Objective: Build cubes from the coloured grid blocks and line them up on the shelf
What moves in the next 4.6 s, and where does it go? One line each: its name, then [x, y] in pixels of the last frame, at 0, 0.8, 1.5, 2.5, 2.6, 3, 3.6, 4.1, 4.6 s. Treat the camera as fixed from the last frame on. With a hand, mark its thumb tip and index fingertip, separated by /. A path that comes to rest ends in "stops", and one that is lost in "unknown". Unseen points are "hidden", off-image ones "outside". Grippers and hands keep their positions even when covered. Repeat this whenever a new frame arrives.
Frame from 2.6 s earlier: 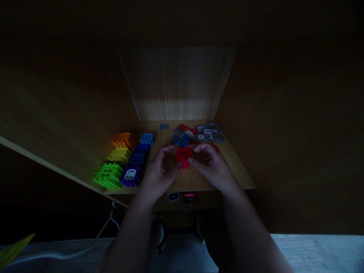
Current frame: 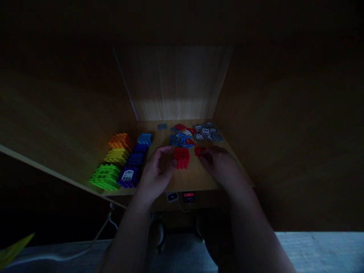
red grid tile: [200, 152] [198, 153] [199, 149] [182, 152] stops
right hand: [202, 157]/[202, 156] [199, 161]/[200, 159] [203, 155]/[206, 151] [190, 159]/[189, 148] [189, 159]/[189, 148] [188, 159]/[189, 149] [195, 151]/[195, 145] [194, 155]/[189, 142] [193, 155]/[191, 146]

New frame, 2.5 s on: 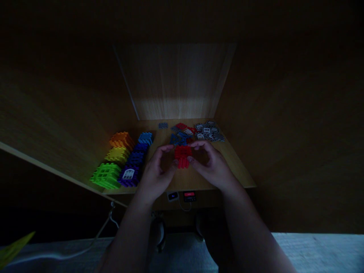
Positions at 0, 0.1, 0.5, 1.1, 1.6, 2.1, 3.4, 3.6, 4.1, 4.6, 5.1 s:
red grid tile: [181, 126] [181, 126] [181, 126] [181, 126] [181, 126] [181, 126] [188, 121] [190, 121] [208, 127] [182, 156] [180, 157]
left hand: [177, 160]/[174, 148] [177, 160]/[174, 148] [177, 160]/[174, 148] [177, 160]/[173, 148] [174, 159]/[171, 148] [171, 161]/[171, 148] [173, 162]/[172, 148] [174, 161]/[172, 148] [171, 159]/[170, 148] [173, 164]/[176, 156] [172, 162]/[173, 154]
right hand: [190, 158]/[190, 148] [190, 158]/[190, 147] [189, 158]/[190, 148] [196, 151]/[196, 144] [195, 154]/[190, 142] [194, 154]/[191, 145] [190, 122]/[190, 118] [194, 119]/[195, 114] [217, 128]/[216, 124] [191, 152]/[187, 148] [186, 164]/[185, 149]

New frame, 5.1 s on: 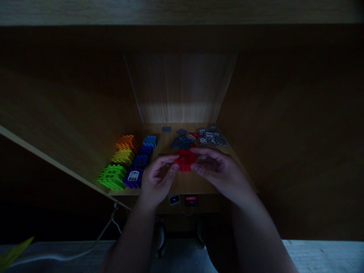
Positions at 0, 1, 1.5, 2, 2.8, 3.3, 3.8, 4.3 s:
left hand: [176, 165]/[177, 157] [182, 164]/[176, 149] stops
right hand: [190, 168]/[189, 152] [192, 161]/[192, 149] [191, 162]/[191, 149] [193, 160]/[194, 147] [213, 151]/[214, 146] [215, 142]/[214, 140] [224, 147]/[223, 149] unknown

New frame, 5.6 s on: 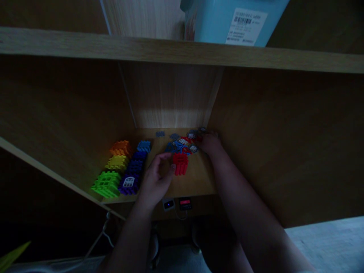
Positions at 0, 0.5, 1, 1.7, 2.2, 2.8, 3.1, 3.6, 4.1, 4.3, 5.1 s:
red grid tile: hidden hidden hidden [195, 138] [195, 138] [195, 138] [195, 138] [196, 134] [191, 130] [173, 157] [185, 161]
red grid tile: hidden hidden hidden hidden hidden hidden hidden [194, 136] [192, 135] [175, 162] [180, 168]
pile of grey window tiles: [199, 135] [198, 134] [198, 134] [207, 138] stops
left hand: [174, 164]/[171, 156] [174, 164]/[170, 156] [174, 164]/[170, 156] [174, 164]/[170, 156] [173, 164]/[170, 156] [173, 164]/[170, 156] [173, 164]/[170, 156] [173, 164]/[170, 156] [167, 159]/[167, 153] [161, 159]/[171, 155] [184, 169]/[183, 172]
right hand: [194, 140]/[201, 136] [196, 139]/[197, 138] [194, 141]/[195, 141] [195, 141]/[198, 139] [194, 141]/[199, 142] [193, 142]/[197, 139] [194, 143]/[197, 142] [193, 138]/[195, 133] [189, 140]/[194, 128] [173, 171]/[176, 152] [194, 162]/[191, 155]

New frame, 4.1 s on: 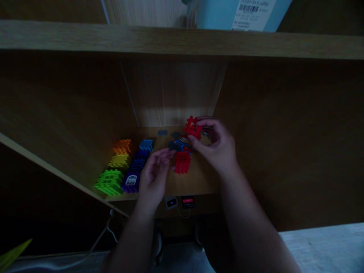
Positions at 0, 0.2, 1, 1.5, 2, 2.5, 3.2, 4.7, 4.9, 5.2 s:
red grid tile: [193, 127] [175, 156] [187, 159] [182, 161] [182, 161] [183, 154] stops
red grid tile: [194, 133] [176, 160] [182, 167] [177, 178] [178, 179] [164, 161] [164, 160] [165, 158] [165, 155] [170, 157]
left hand: [168, 158]/[168, 152] [162, 157]/[173, 154] [186, 167]/[185, 170] [175, 162]/[176, 170] [176, 163]/[176, 173] [163, 157]/[161, 153] [164, 157]/[161, 152] [156, 160]/[161, 152] [161, 160]/[161, 150] [165, 161]/[164, 153]
right hand: [190, 138]/[196, 126] [174, 170]/[177, 150] [196, 161]/[193, 153] [188, 172]/[189, 154] [186, 174]/[188, 159] [187, 160]/[191, 148] [187, 162]/[191, 149] [188, 161]/[190, 150] [188, 162]/[189, 154] [179, 170]/[180, 158]

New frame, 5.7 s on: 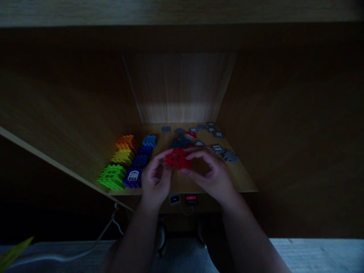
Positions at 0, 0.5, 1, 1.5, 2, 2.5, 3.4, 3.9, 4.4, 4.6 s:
red grid tile: [176, 158] [178, 156] [188, 149] [186, 152] stops
left hand: [172, 162]/[172, 151] [171, 164]/[170, 151] [175, 161]/[171, 147] [179, 161]/[176, 149] [179, 161]/[176, 149] [177, 160]/[176, 149] [172, 165]/[176, 157] stops
right hand: [181, 170]/[186, 161] [183, 167]/[186, 159] [194, 158]/[199, 147] [192, 159]/[195, 148] [193, 159]/[194, 148] [193, 159]/[194, 148] [198, 163]/[193, 154] stops

